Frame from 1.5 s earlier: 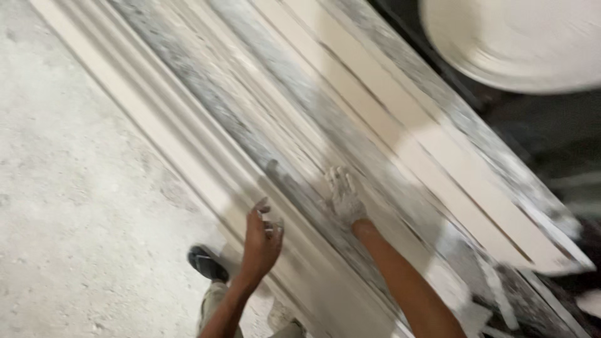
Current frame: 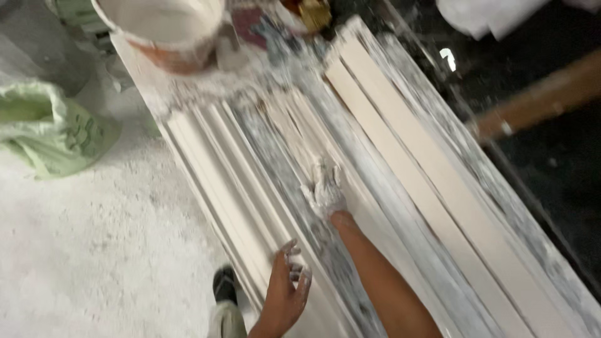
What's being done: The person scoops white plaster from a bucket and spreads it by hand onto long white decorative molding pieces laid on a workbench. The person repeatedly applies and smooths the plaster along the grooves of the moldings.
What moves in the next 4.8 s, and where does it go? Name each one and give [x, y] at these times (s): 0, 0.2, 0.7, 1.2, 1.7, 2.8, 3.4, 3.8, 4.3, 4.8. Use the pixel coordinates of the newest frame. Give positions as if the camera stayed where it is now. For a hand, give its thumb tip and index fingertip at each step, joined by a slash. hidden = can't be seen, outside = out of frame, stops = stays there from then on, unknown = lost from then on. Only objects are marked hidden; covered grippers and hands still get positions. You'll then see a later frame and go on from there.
left hand: [307, 269]/[296, 241] [282, 234]/[270, 211] [258, 197]/[247, 182] [267, 154]/[266, 158] [269, 111]/[265, 104] [275, 285]/[262, 263] outside outside outside outside
right hand: [303, 187]/[323, 161] [285, 150]/[301, 126] [287, 98]/[283, 97] [286, 151]/[286, 132] [277, 144]/[282, 131] [327, 252]/[329, 225] outside outside outside outside

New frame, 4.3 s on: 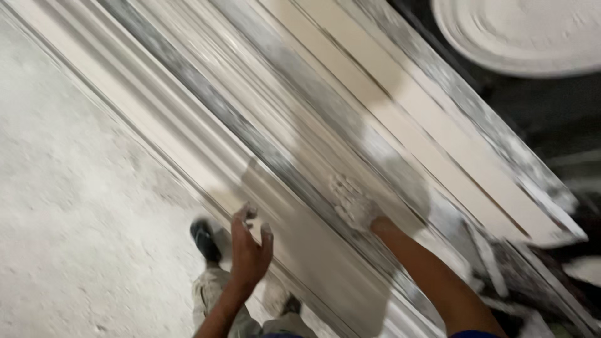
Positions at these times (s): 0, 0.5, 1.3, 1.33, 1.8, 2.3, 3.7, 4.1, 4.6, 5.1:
left hand: [267, 226]/[249, 204] [320, 295]/[305, 272] [328, 304]/[309, 280] [327, 304]/[309, 279] [293, 263]/[275, 240] [184, 204]/[158, 182] outside outside outside outside
right hand: [336, 207]/[331, 184] [394, 278]/[393, 256] [401, 277]/[424, 251] [399, 276]/[423, 249] [346, 220]/[371, 191] [271, 142]/[287, 116] outside outside [178, 57]/[171, 66] [188, 83]/[184, 85]

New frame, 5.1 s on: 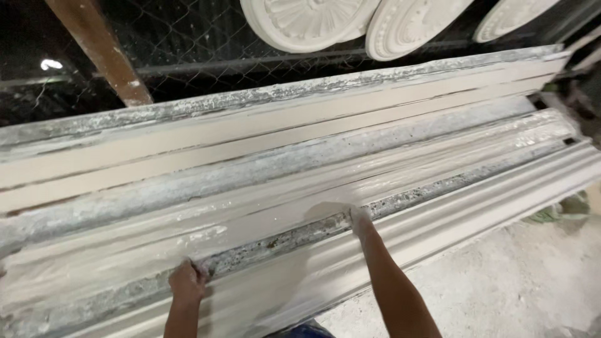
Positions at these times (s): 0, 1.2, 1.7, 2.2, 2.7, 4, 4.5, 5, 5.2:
left hand: [203, 260]/[194, 263] [178, 265]/[184, 267] [188, 273]/[186, 278] [241, 187]/[234, 193] [243, 182]/[233, 193] [240, 186]/[227, 172] [246, 197]/[234, 180] [245, 197]/[235, 182] [254, 206]/[242, 191]
right hand: [344, 202]/[343, 206] [344, 208]/[338, 210] [343, 213]/[349, 221] [296, 171]/[301, 172] [296, 171]/[302, 175] [406, 53]/[406, 47] outside outside outside

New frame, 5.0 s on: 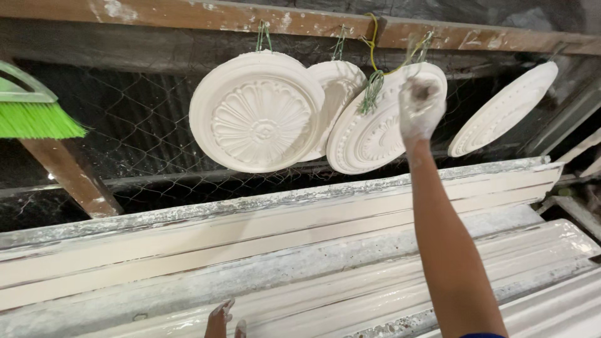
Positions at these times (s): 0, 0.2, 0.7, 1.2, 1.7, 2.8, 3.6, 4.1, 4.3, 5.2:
small bent wire loop: [416, 56] [457, 27] [230, 320] outside outside outside outside outside outside outside
left hand: [241, 306]/[231, 288] [249, 317]/[238, 299] outside/[200, 324] outside outside outside outside outside outside outside
right hand: [428, 80]/[431, 82] [437, 65]/[442, 68] [251, 323]/[251, 315] outside outside outside outside outside outside outside

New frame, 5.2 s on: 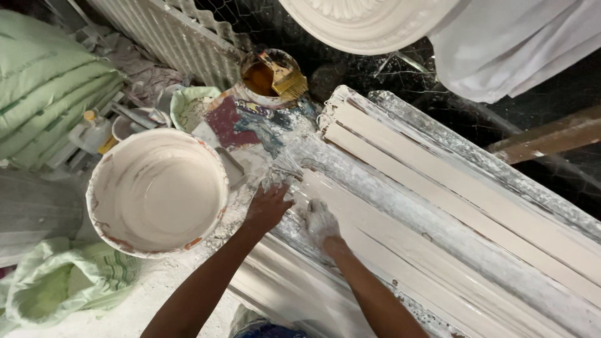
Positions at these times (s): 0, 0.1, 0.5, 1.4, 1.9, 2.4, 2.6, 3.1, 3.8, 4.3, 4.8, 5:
small bent wire loop: [288, 173] [286, 173] [289, 175] [306, 178] hidden hidden hidden hidden hidden hidden hidden hidden
left hand: [285, 207]/[291, 204] [284, 208]/[289, 203] [286, 210]/[288, 207] [296, 194]/[302, 187] [295, 169]/[297, 167] [301, 164]/[296, 155] [292, 166]/[291, 159] [272, 181]/[273, 176] [276, 180]/[279, 174] [293, 192]/[299, 187] stops
right hand: [306, 224]/[300, 214] [307, 222]/[301, 213] [314, 228]/[312, 211] [320, 244]/[316, 232] [347, 217]/[342, 205] [312, 175]/[311, 167] [300, 185]/[300, 171] [282, 181]/[281, 180] [319, 195]/[316, 192] [311, 203]/[309, 197] [339, 216]/[331, 207] [324, 209]/[315, 195]

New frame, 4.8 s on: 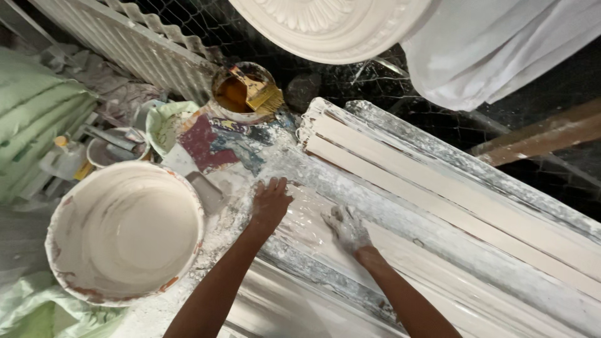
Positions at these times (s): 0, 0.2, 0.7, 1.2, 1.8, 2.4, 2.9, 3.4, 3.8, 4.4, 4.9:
plaster-coated orange bucket: [125, 233] [125, 233] [125, 233] [125, 233] [125, 233] [125, 233] [125, 233] [125, 233] [125, 233] [229, 242] [219, 252]
left hand: [285, 204]/[289, 202] [286, 204]/[289, 202] [292, 203]/[290, 202] [285, 225]/[284, 221] [286, 228]/[284, 222] [282, 228]/[284, 218] [280, 231]/[287, 218] [273, 261]/[271, 239] [245, 305]/[233, 284] [179, 248]/[159, 239] [173, 241]/[154, 229]
right hand: [331, 225]/[323, 216] [315, 220]/[306, 206] [307, 218]/[301, 198] [307, 237]/[304, 223] [307, 242]/[295, 224] [304, 236]/[295, 217] [308, 237]/[306, 224] [328, 257]/[329, 236] [336, 253]/[334, 247] [242, 245]/[234, 238] [246, 239]/[240, 231]

